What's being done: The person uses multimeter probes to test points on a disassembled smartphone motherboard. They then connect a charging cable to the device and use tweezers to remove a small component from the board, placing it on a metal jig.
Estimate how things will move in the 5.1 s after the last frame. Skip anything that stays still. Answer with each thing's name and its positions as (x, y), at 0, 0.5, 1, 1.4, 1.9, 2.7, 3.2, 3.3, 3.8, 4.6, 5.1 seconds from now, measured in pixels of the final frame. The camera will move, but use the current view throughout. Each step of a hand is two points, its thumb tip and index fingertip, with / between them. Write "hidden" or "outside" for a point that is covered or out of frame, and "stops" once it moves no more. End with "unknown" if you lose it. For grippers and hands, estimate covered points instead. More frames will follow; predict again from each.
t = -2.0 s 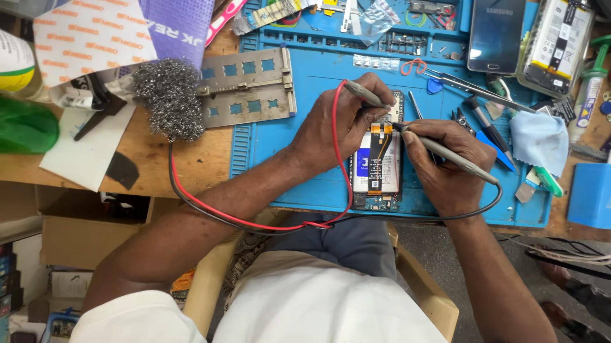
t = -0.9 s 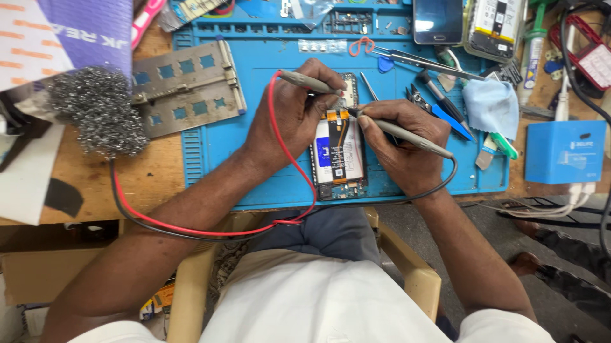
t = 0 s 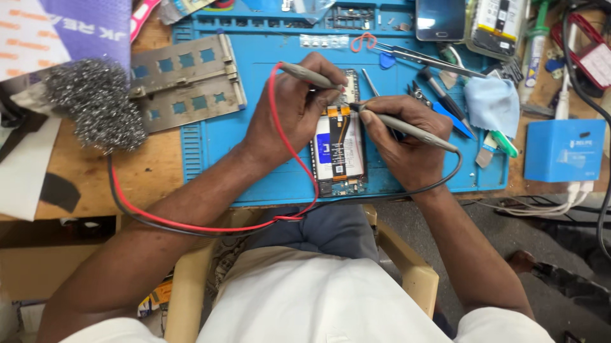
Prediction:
grey multimeter probe with red lead: (311, 76) (311, 74) (308, 75) (308, 76) (317, 69) (308, 70) (309, 69) (313, 69) (309, 68) (316, 67) (298, 63)
left hand: (338, 90)/(337, 83) (338, 90)/(337, 81) (338, 92)/(337, 84) (337, 92)/(336, 84) (339, 85)/(338, 80) (336, 87)/(335, 78) (334, 87)/(334, 80) (335, 86)/(335, 81) (338, 84)/(336, 78) (339, 85)/(337, 78) (334, 76)/(332, 69)

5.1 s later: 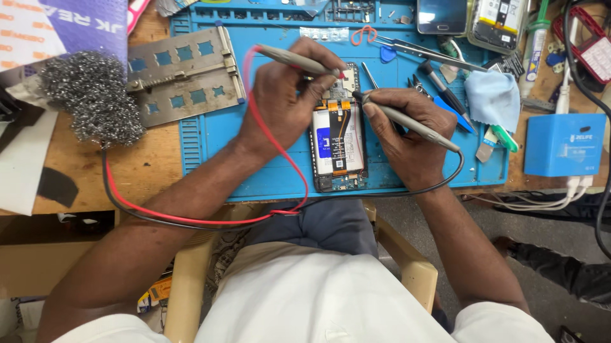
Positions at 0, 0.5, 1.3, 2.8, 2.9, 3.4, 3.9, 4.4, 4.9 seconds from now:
grey multimeter probe with red lead: (300, 62) (275, 80) (303, 96) (314, 88) (314, 88) (300, 90) (300, 91) (312, 87) (267, 72)
left hand: (335, 74)/(334, 67) (312, 93)/(303, 90) (334, 104)/(335, 96) (338, 98)/(335, 90) (338, 97)/(335, 89) (332, 102)/(331, 94) (332, 102)/(330, 94) (338, 97)/(335, 89) (310, 74)/(306, 69)

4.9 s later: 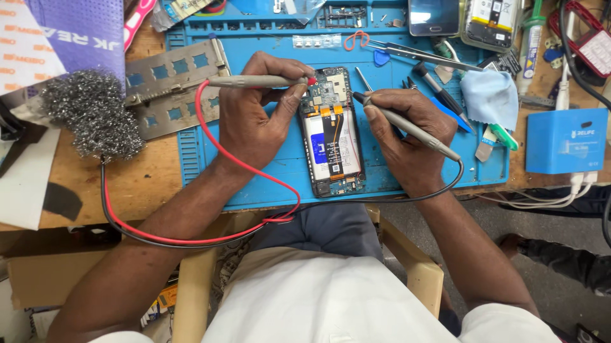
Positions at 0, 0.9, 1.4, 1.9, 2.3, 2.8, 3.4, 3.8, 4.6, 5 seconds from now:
grey multimeter probe with red lead: (262, 82) (276, 86) (279, 87) (288, 93) (295, 92) (299, 91) (306, 87) (293, 90) (291, 93) (299, 91)
grey multimeter probe with black lead: (407, 127) (407, 113) (390, 127) (390, 127) (389, 127) (388, 126) (393, 122) (389, 121) (383, 122) (389, 122)
left hand: (304, 82)/(300, 78) (315, 91)/(312, 82) (315, 96)/(309, 86) (318, 102)/(314, 97) (325, 101)/(321, 91) (326, 99)/(322, 92) (325, 93)/(322, 89) (321, 100)/(319, 91) (318, 101)/(318, 92) (322, 98)/(321, 87)
right hand: (370, 108)/(374, 100) (366, 96)/(368, 90) (351, 113)/(355, 105) (351, 112)/(355, 106) (351, 114)/(353, 107) (350, 113)/(352, 105) (353, 109)/(356, 99) (352, 106)/(354, 98) (346, 111)/(348, 101) (350, 106)/(353, 97)

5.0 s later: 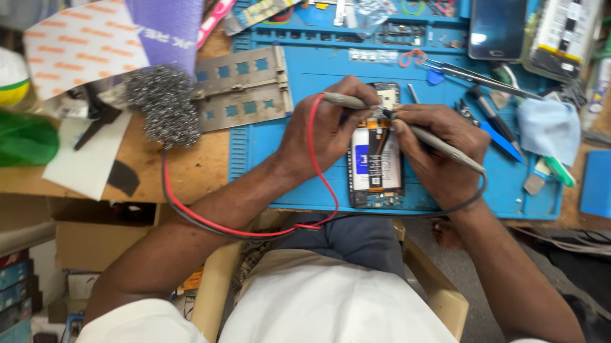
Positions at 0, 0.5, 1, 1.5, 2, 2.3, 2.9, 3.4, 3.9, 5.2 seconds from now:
grey multimeter probe with red lead: (348, 102) (354, 101) (338, 101) (338, 101) (349, 99) (350, 99) (351, 96) (312, 84) (248, 87) (286, 73)
grey multimeter probe with black lead: (434, 142) (435, 141) (426, 142) (425, 142) (432, 140) (433, 140) (434, 139) (448, 146) (484, 154) (388, 120)
left hand: (369, 111)/(371, 101) (374, 108)/(374, 101) (364, 113)/(364, 104) (362, 111)/(364, 104) (373, 109)/(371, 100) (373, 109)/(372, 101) (374, 107)/(373, 100) (353, 88)/(349, 80) (305, 79)/(297, 73) (330, 63)/(328, 53)
right hand: (396, 121)/(400, 113) (395, 121)/(401, 114) (389, 124)/(393, 116) (388, 125)/(392, 117) (393, 121)/(398, 114) (394, 122)/(398, 114) (394, 119)/(399, 113) (411, 118)/(419, 110) (455, 127)/(474, 116) (389, 115)/(378, 100)

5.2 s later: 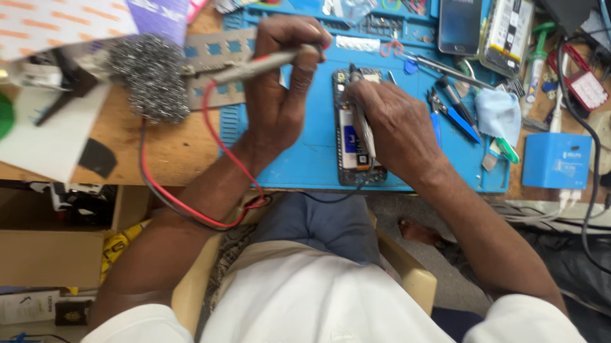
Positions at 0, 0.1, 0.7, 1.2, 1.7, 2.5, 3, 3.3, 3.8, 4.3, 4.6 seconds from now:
grey multimeter probe with red lead: (271, 62) (278, 63) (280, 50) (277, 51) (298, 69) (304, 99) (305, 100) stops
grey multimeter probe with black lead: (362, 114) (359, 122) (368, 97) (374, 141) (442, 139) (402, 115) stops
left hand: (315, 53)/(312, 45) (321, 55)/(320, 46) (325, 44)/(324, 37) (321, 44)/(319, 40) (333, 84)/(332, 78) (335, 109)/(330, 105) (337, 109)/(332, 106) (337, 109)/(332, 104) stops
right hand: (363, 111)/(353, 95) (365, 113)/(354, 97) (357, 103)/(351, 72) (361, 128)/(359, 112) (421, 117)/(408, 93) (360, 113)/(366, 106) stops

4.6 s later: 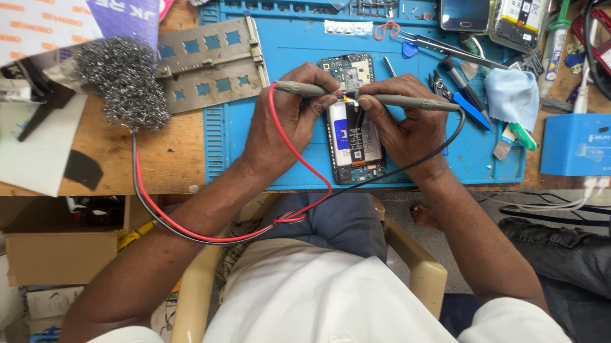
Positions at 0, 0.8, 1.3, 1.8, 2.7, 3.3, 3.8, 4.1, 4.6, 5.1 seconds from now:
grey multimeter probe with red lead: (305, 90) (314, 85) (316, 81) (317, 82) (317, 82) (318, 84) (266, 82) (261, 85) (270, 86) (258, 90)
grey multimeter probe with black lead: (405, 101) (407, 100) (400, 93) (400, 92) (400, 92) (402, 93) (405, 119) (374, 137) (358, 142) (378, 148)
left hand: (336, 96)/(331, 89) (340, 94)/(329, 89) (340, 88)/(333, 80) (339, 90)/(332, 85) (341, 92)/(332, 85) (340, 92)/(332, 85) (311, 81)/(305, 76) (300, 90)/(301, 89) (306, 94)/(307, 92) (298, 95)/(297, 92)
right hand: (360, 100)/(365, 94) (363, 96)/(366, 93) (366, 91)/(366, 82) (365, 93)/(364, 82) (365, 94)/(363, 84) (365, 94)/(364, 84) (367, 106)/(370, 92) (346, 125)/(338, 105) (334, 137)/(329, 122) (345, 132)/(342, 108)

